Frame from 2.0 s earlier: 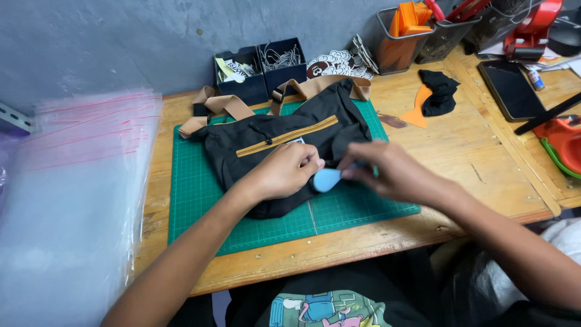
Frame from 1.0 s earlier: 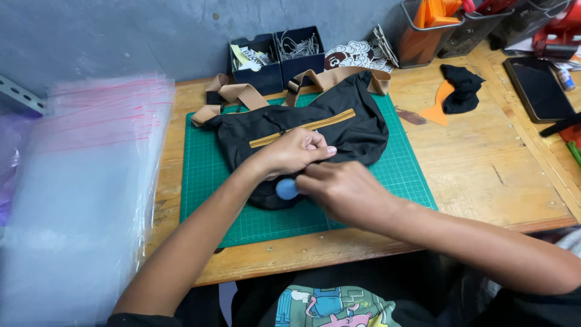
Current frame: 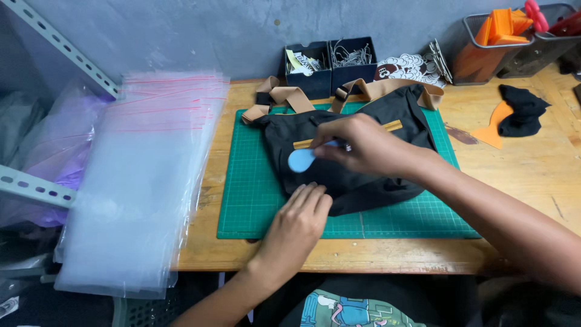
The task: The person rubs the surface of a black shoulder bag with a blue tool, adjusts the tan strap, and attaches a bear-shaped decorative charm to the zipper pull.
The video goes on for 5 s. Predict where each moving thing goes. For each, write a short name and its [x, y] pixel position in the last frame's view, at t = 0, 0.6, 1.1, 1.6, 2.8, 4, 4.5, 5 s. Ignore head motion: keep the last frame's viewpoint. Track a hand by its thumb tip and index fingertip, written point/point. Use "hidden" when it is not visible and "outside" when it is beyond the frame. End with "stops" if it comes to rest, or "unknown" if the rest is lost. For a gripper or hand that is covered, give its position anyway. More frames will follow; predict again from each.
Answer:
black shoulder bag with tan strap: [350, 153] [347, 156] [351, 150] [351, 148] [325, 165] [331, 162] stops
small light blue brush: [318, 153] [295, 178] [285, 175] [269, 160] [442, 128] [421, 119] [416, 175] [424, 166]
left hand: [318, 209]/[328, 204] [324, 204]/[331, 203] [316, 209]/[328, 199] [207, 160]/[213, 146] [405, 171]/[386, 173] [374, 176]/[372, 118] [373, 174]/[366, 125] [383, 169]/[371, 120]
right hand: [314, 153]/[317, 154] [299, 174]/[300, 178] [289, 167]/[290, 172] [277, 164]/[277, 150] [442, 124]/[434, 127] [417, 119]/[419, 118] [409, 178]/[408, 175] [424, 169]/[421, 167]

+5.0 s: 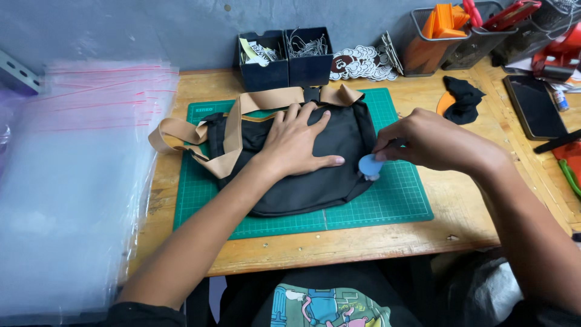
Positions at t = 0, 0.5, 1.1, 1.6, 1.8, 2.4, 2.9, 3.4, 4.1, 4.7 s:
black shoulder bag with tan strap: [292, 157] [303, 157] [297, 158] [297, 154] [298, 154] [299, 157] [304, 158] stops
small light blue brush: [380, 156] [369, 156] [366, 109] [327, 136] [263, 149] [233, 119] [241, 94] [248, 119] [234, 143] [241, 127]
left hand: [343, 161]/[329, 112] [240, 92]/[255, 62] [182, 97]/[188, 93] [226, 122]/[228, 110] [218, 155]/[219, 103] [232, 175]/[206, 101] [234, 177]/[197, 102] [234, 177]/[196, 106] stops
right hand: [380, 159]/[378, 157] [369, 157]/[371, 158] [368, 112]/[371, 109] [327, 138]/[328, 134] [263, 147]/[257, 148] [229, 119]/[233, 123] [242, 96]/[243, 96] [247, 120]/[250, 121] [233, 146]/[235, 144] [242, 125]/[244, 124]

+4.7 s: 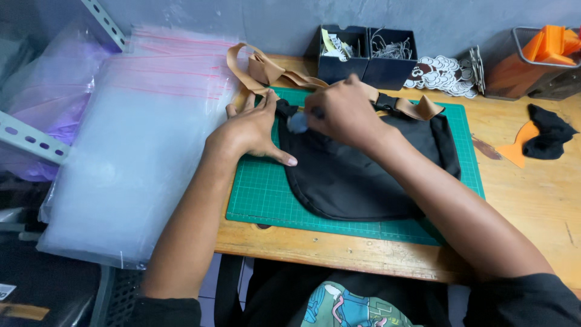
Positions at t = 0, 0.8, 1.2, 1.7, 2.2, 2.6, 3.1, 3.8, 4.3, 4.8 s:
small light blue brush: [310, 119] [366, 116] [336, 146] [302, 122] [353, 219] [348, 187] [320, 194] [331, 142] [308, 106] [328, 196]
left hand: [299, 169]/[272, 93] [312, 125]/[305, 112] [304, 115]/[297, 109] [304, 104]/[300, 107] [307, 110]/[302, 109] [308, 107]/[301, 108] [304, 114]/[304, 107] [294, 142]/[283, 148] [280, 135]/[281, 146] [280, 136]/[282, 145]
right hand: [311, 117]/[313, 117] [370, 116]/[367, 115] [335, 150]/[332, 142] [302, 126]/[304, 124] [355, 219]/[355, 223] [350, 188]/[352, 195] [320, 193]/[323, 199] [330, 140]/[327, 141] [303, 110]/[308, 105] [329, 194]/[326, 198]

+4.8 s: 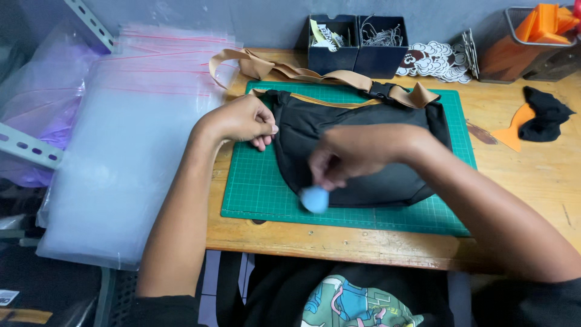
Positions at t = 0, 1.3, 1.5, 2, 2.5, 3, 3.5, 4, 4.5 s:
small light blue brush: [322, 189] [395, 192] [348, 192] [346, 192] [377, 136] [379, 109] [416, 186] [449, 128] [472, 101]
left hand: [272, 131]/[276, 140] [344, 147]/[338, 146] [340, 142]/[340, 140] [342, 155]/[339, 144] [342, 165]/[352, 97] [344, 171]/[349, 126] [341, 172]/[347, 128] [341, 171]/[350, 127] [348, 147]/[347, 107]
right hand: [323, 187]/[320, 191] [396, 193]/[397, 195] [349, 193]/[354, 198] [345, 193]/[345, 192] [378, 139]/[376, 133] [377, 113]/[380, 107] [419, 188]/[416, 190] [460, 130]/[457, 134] [470, 104]/[471, 106]

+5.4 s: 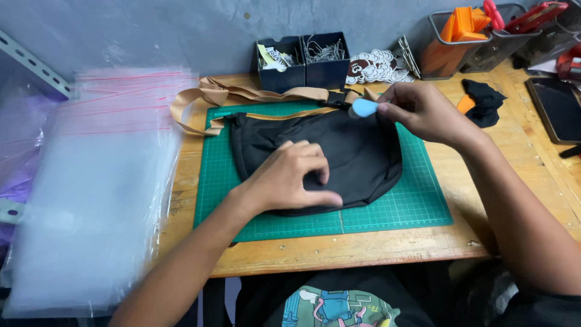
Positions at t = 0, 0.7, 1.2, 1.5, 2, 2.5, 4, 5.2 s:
black shoulder bag with tan strap: [316, 161] [314, 157] [316, 155] [316, 156] [315, 146] [320, 133] [310, 160] [317, 148]
small light blue brush: [379, 108] [368, 179] [367, 206] [363, 216] [406, 174] [419, 123] [431, 124] [431, 124]
left hand: [340, 205]/[320, 184] [330, 206]/[317, 202] [325, 184]/[320, 187] [325, 181]/[322, 184] [316, 169]/[316, 172] [305, 160]/[306, 140] [324, 156]/[319, 124] [242, 105]/[233, 91]
right hand: [383, 110]/[380, 110] [360, 196]/[352, 191] [364, 197]/[360, 194] [360, 205]/[368, 211] [388, 176]/[382, 155] [394, 130]/[396, 141] [368, 110]/[360, 100] [384, 101]/[385, 73]

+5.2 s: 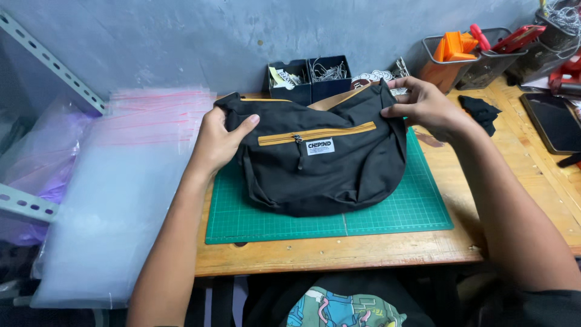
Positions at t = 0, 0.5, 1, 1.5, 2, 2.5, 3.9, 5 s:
black shoulder bag with tan strap: [322, 156] [333, 187] [329, 191] [335, 183] [334, 184] [328, 187] [310, 187] [307, 189]
left hand: [256, 117]/[249, 106] [274, 157]/[273, 135] [264, 131]/[244, 159] [260, 149]/[258, 156] [268, 157]/[265, 153] [268, 156]/[261, 152] [307, 142]/[299, 144] [361, 117]/[360, 122]
right hand: [384, 115]/[384, 90] [395, 146]/[396, 125] [358, 148]/[356, 132] [376, 132]/[374, 134] [293, 140]/[294, 143] [277, 135]/[270, 140] [384, 122]/[387, 121] [325, 75]/[327, 73]

